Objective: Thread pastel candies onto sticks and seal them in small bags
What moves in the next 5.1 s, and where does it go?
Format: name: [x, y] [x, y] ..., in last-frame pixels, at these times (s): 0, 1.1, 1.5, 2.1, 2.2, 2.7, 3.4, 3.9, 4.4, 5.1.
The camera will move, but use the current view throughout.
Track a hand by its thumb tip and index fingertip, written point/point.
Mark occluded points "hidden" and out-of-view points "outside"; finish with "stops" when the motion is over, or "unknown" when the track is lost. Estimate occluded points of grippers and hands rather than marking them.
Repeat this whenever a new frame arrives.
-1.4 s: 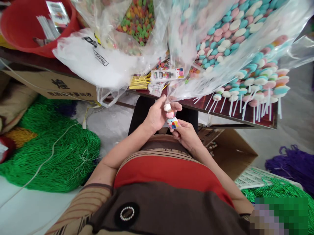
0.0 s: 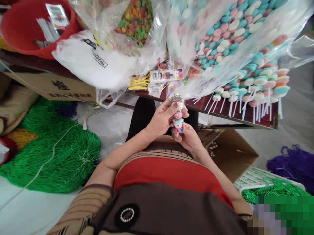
pastel candy skewer: [178, 117] [176, 88] [176, 88] [179, 87] [179, 87] [176, 90] [175, 92] [172, 93] [191, 109] [181, 96]
small clear printed bag: [178, 115] [175, 84] [176, 86] [179, 83] [178, 82] [175, 86] [175, 92] [172, 92] [193, 107] [182, 93]
left hand: [181, 101]/[179, 103] [181, 102]/[179, 105] [178, 97]/[177, 100] [177, 107]/[176, 108] [176, 106]/[177, 107] [171, 108]/[173, 110] [175, 92]/[178, 98] [182, 102]/[179, 108] [188, 119]/[182, 120] [174, 107]/[173, 111]
right hand: [179, 125]/[173, 128] [178, 118]/[174, 123] [179, 118]/[172, 122] [177, 117]/[170, 120] [177, 117]/[171, 119] [178, 116]/[173, 119] [178, 117]/[173, 121] [175, 121]/[172, 124] [189, 102]/[187, 103] [176, 93]/[181, 92]

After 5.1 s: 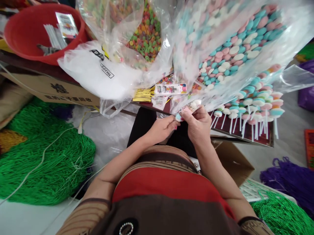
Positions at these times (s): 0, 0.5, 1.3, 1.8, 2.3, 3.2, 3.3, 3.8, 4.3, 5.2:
pastel candy skewer: [186, 112] [144, 91] [158, 90] [166, 89] [173, 90] [189, 110] [189, 109] [182, 94] [173, 99] [174, 105]
small clear printed bag: [188, 110] [143, 89] [157, 88] [167, 87] [174, 88] [190, 108] [190, 107] [183, 92] [173, 97] [174, 104]
gold twist tie: hidden hidden hidden [169, 101] [169, 102] [180, 119] [181, 119] [175, 104] [174, 110] [173, 119]
left hand: [179, 121]/[178, 125] [149, 100]/[149, 108] [158, 98]/[161, 101] [168, 100]/[164, 106] [169, 100]/[165, 109] [179, 115]/[174, 127] [180, 114]/[174, 128] [175, 102]/[171, 114] [157, 79]/[184, 95] [174, 106]/[175, 118]
right hand: [182, 110]/[187, 108] [175, 85]/[178, 97] [173, 96]/[171, 96] [171, 103]/[172, 103] [173, 105]/[170, 106] [178, 119]/[176, 111] [179, 120]/[176, 115] [175, 105]/[177, 111] [176, 108]/[179, 112] [174, 119]/[178, 123]

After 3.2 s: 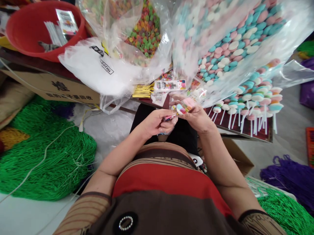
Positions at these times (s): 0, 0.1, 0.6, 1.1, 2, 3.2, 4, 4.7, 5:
pastel candy skewer: [187, 104] [187, 104] [180, 90] [172, 93] [173, 99] hidden hidden hidden hidden
small clear printed bag: [188, 102] [189, 102] [181, 88] [172, 91] [173, 98] hidden hidden hidden hidden
gold twist tie: [179, 114] [179, 114] [174, 100] [173, 106] [172, 114] hidden hidden hidden hidden
small clear printed bag: hidden hidden hidden hidden hidden [173, 84] [176, 80] [196, 107] [192, 106]
left hand: [178, 110]/[172, 122] [179, 110]/[173, 122] [174, 97]/[170, 110] [155, 73]/[181, 88] [172, 100]/[174, 113] [179, 102]/[182, 102] [173, 76]/[173, 80] [190, 104]/[177, 111] [188, 104]/[180, 109]
right hand: [176, 113]/[174, 106] [178, 114]/[174, 110] [174, 101]/[176, 107] [175, 103]/[177, 107] [173, 113]/[176, 118] [221, 141]/[214, 138] [200, 133]/[192, 131] [205, 97]/[204, 111] [204, 99]/[198, 110]

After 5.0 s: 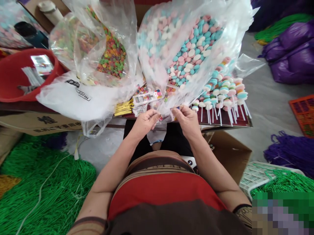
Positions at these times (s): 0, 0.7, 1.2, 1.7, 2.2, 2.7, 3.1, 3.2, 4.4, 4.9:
small clear printed bag: [166, 115] [174, 112] [173, 110] [164, 113] [161, 108] [148, 107] [164, 111] [165, 111] [164, 112] [168, 118]
pastel candy skewer: hidden hidden hidden hidden [221, 61] [233, 61] hidden hidden [189, 88] [177, 99]
left hand: [163, 113]/[160, 118] [169, 113]/[162, 120] [167, 107]/[164, 113] [159, 104]/[156, 114] [156, 101]/[153, 113] [145, 99]/[145, 112] [154, 107]/[154, 115] [155, 108]/[155, 115] [152, 109]/[154, 116] [161, 115]/[159, 122]
right hand: [174, 106]/[175, 115] [179, 111]/[177, 112] [178, 107]/[174, 105] [213, 78]/[212, 79] [208, 75]/[211, 74] [215, 85]/[209, 93] unknown

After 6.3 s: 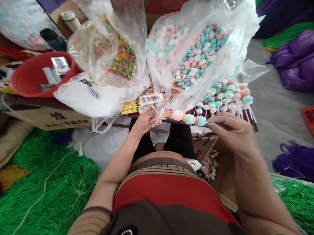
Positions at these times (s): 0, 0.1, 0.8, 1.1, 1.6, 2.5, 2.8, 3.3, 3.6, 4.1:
small clear printed bag: [163, 114] [162, 115] [168, 118] [169, 118] [164, 105] [151, 102] [152, 104] [170, 95] [161, 99] [172, 101]
pastel candy skewer: [188, 119] [186, 119] [184, 121] [180, 120] [175, 114] [157, 110] [156, 109] [171, 99] [162, 101] [172, 102]
left hand: [155, 106]/[154, 115] [155, 107]/[154, 116] [163, 112]/[159, 119] [146, 101]/[165, 110] [169, 109]/[169, 110] [161, 95]/[162, 101] [172, 107]/[167, 113] [171, 115]/[171, 117] [175, 118]/[165, 126] [164, 107]/[168, 108]
right hand: [206, 122]/[206, 125] [204, 122]/[204, 125] [202, 123]/[200, 125] [199, 124]/[194, 125] [188, 126]/[186, 127] [174, 128]/[169, 128] [171, 129]/[168, 129] [175, 124]/[173, 129] [175, 123]/[173, 117] [170, 127]/[168, 132]

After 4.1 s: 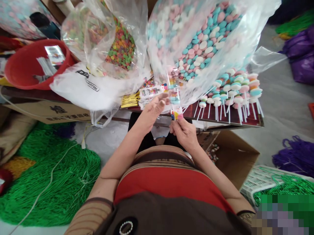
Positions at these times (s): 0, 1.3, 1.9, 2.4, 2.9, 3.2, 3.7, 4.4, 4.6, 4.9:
small clear printed bag: [174, 93] [190, 110] [154, 96] [119, 87] [120, 87] [120, 88] [120, 87] [146, 84] [148, 84] [150, 83]
pastel candy skewer: [174, 94] [187, 113] [153, 97] [120, 89] [121, 89] [121, 90] [121, 89] [146, 86] [148, 86] [150, 86]
gold twist tie: hidden hidden hidden hidden hidden hidden [142, 89] [147, 98] [150, 99] [151, 100]
left hand: [165, 100]/[170, 100] [185, 122]/[181, 130] [150, 107]/[150, 113] [125, 95]/[127, 101] [124, 98]/[127, 100] [125, 98]/[127, 100] [125, 97]/[127, 101] [150, 98]/[145, 103] unknown
right hand: [171, 121]/[169, 126] [183, 120]/[182, 109] [149, 98]/[149, 100] [140, 94]/[139, 97] [146, 92]/[145, 95] [140, 96]/[139, 97] [143, 86]/[143, 88] [149, 97]/[150, 99] [150, 97]/[151, 99] [153, 99]/[154, 103]

